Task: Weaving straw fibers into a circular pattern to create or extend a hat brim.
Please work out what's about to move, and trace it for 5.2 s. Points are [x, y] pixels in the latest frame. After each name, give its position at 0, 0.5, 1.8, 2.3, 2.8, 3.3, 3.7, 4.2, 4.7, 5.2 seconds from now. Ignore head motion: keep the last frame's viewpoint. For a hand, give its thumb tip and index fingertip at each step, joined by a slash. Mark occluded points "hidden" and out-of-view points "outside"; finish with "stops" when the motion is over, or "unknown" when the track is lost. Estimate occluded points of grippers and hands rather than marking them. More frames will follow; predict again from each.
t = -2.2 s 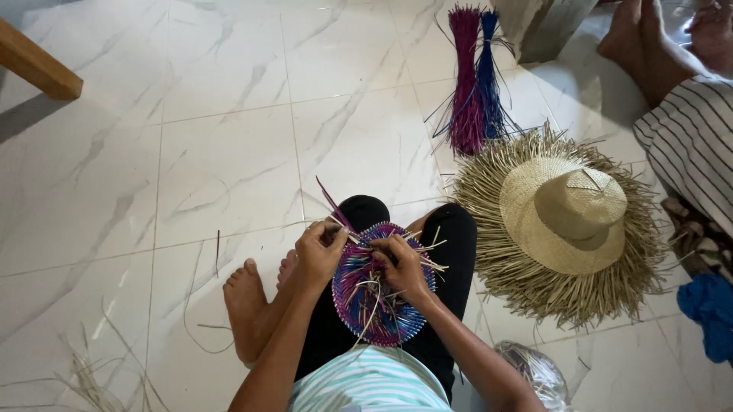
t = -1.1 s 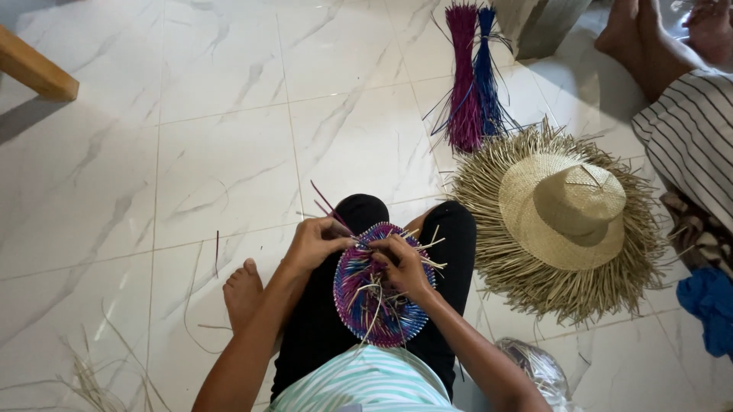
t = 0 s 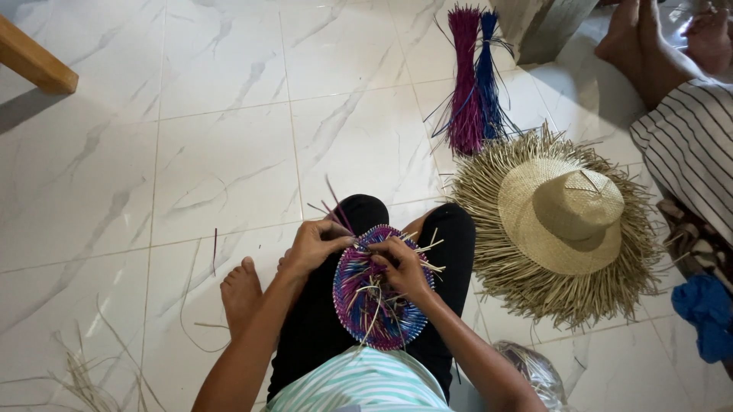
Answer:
left hand: [352, 244]/[350, 234] [349, 234]/[345, 220] [361, 247]/[354, 248] [363, 246]/[354, 246] [355, 238]/[353, 249] stops
right hand: [371, 258]/[366, 248] [370, 254]/[367, 246] [387, 267]/[380, 259] [436, 288]/[431, 282] [434, 288]/[432, 281] [440, 293]/[434, 283] [449, 251]/[449, 248] [402, 264]/[381, 252] [402, 263]/[380, 253] [392, 260]/[373, 250]

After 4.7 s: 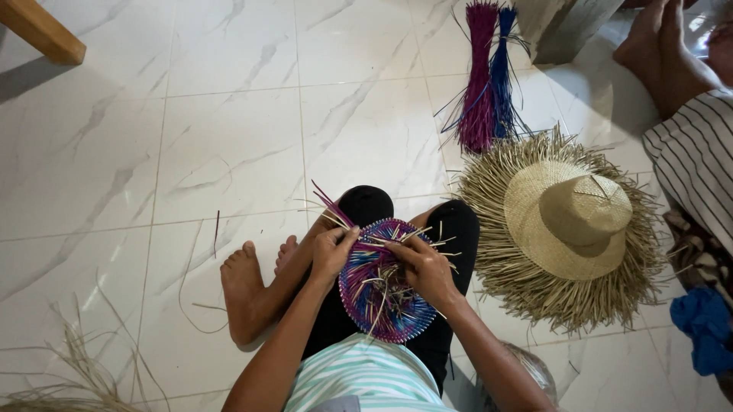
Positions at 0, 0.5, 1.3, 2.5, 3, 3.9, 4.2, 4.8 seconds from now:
right hand: [407, 259]/[386, 248] [397, 255]/[378, 244] [382, 252]/[372, 239] [380, 258]/[372, 246] stops

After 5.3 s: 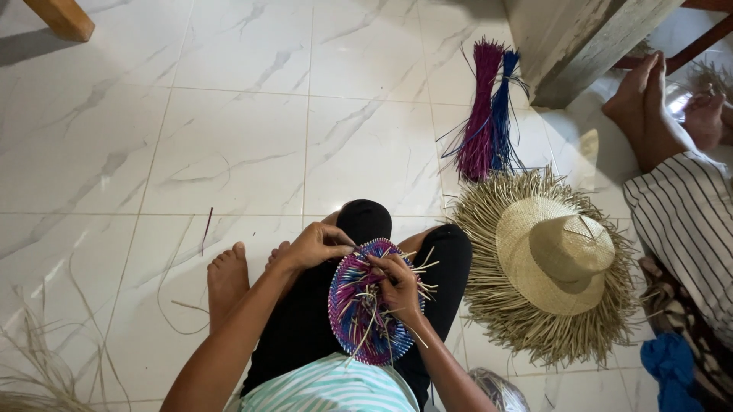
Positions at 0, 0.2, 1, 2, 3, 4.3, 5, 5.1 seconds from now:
left hand: [351, 253]/[353, 244] [351, 253]/[353, 243] [352, 252]/[353, 242] [352, 251]/[353, 240] [356, 251]/[354, 236] [346, 249]/[355, 222] [344, 250]/[350, 204] [342, 251]/[346, 206]
right hand: [371, 269]/[366, 257] [370, 270]/[366, 256] [372, 269]/[366, 257] [371, 268]/[366, 256] [372, 267]/[366, 255] [371, 267]/[363, 254] [351, 245]/[352, 240] [352, 245]/[352, 241]

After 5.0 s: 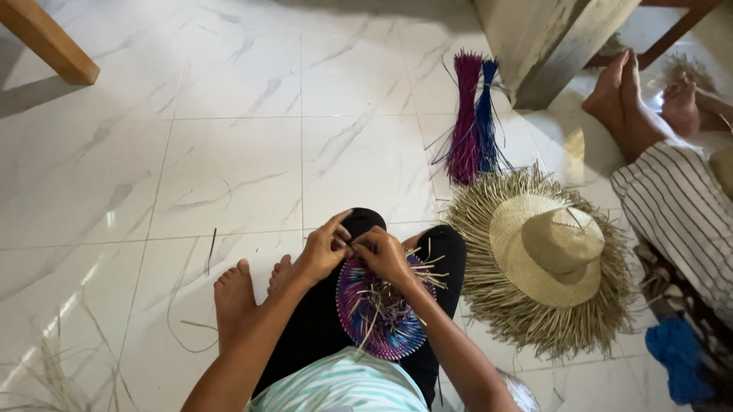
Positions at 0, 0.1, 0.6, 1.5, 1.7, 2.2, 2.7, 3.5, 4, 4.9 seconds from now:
left hand: [350, 255]/[352, 211] [349, 256]/[348, 213] [363, 259]/[356, 260] [363, 257]/[356, 253] [362, 255]/[357, 253] [362, 261]/[355, 259] [360, 259]/[358, 258] [356, 258]/[354, 258] [354, 259]/[357, 258] [350, 257]/[354, 263]
right hand: [356, 250]/[357, 245] [357, 250]/[357, 246] [362, 247]/[362, 246] [365, 263]/[370, 255] [371, 261]/[369, 256] [373, 267]/[366, 259] [373, 268]/[371, 261] [414, 286]/[407, 280] [431, 297]/[426, 291] [454, 274]/[462, 262]

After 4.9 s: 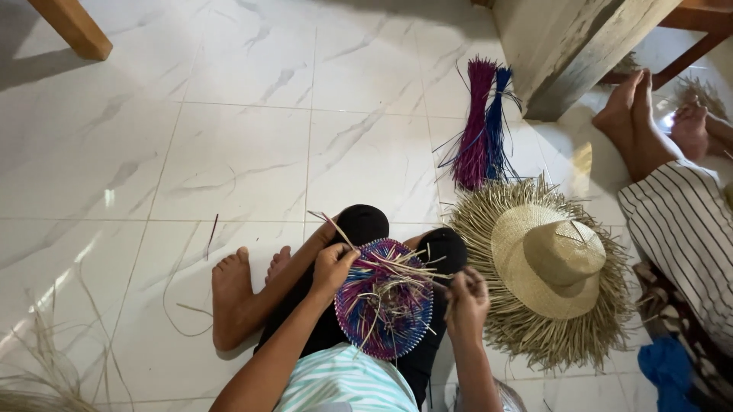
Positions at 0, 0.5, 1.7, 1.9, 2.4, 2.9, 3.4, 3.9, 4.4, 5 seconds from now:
small purple and blue woven straw hat: [384, 299] [386, 295] [386, 298] [384, 295] [385, 300] [387, 306] [383, 311] [388, 309] [381, 312] [374, 315]
left hand: [356, 254]/[359, 261] [356, 252]/[358, 259] [361, 252]/[363, 259] [356, 247]/[358, 256] [344, 251]/[318, 239] [351, 258]/[359, 246] [362, 266]/[362, 259] [358, 268]/[357, 272] [351, 280]/[350, 273] [340, 276]/[339, 271]
right hand: [458, 280]/[467, 268] [394, 272]/[380, 260] [381, 276]/[375, 264] [378, 270]/[372, 259] [376, 278]/[371, 265] [377, 281]/[373, 271] [372, 287]/[367, 273] [374, 287]/[368, 275] [369, 291]/[364, 279] [371, 293]/[362, 280]

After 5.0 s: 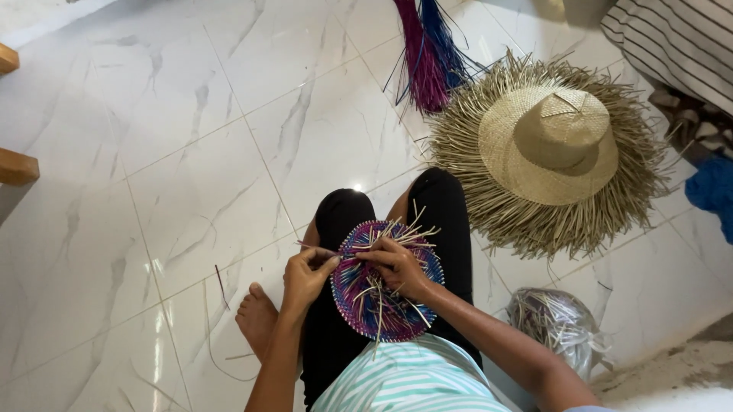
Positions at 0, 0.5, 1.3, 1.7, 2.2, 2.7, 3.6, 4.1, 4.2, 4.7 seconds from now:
left hand: [338, 263]/[335, 258] [339, 261]/[335, 256] [312, 247]/[287, 254] [352, 258]/[343, 257] [349, 258]/[343, 262] [346, 259]/[341, 261] [340, 255]/[345, 262] [335, 256]/[344, 262] stops
right hand: [373, 263]/[358, 258] [376, 264]/[357, 259] [379, 267]/[357, 257] [378, 272]/[355, 260] [387, 263]/[365, 260] [406, 258]/[391, 256] [432, 257]/[420, 258] [387, 248]/[371, 248] [388, 258]/[367, 254] [388, 256]/[366, 256]

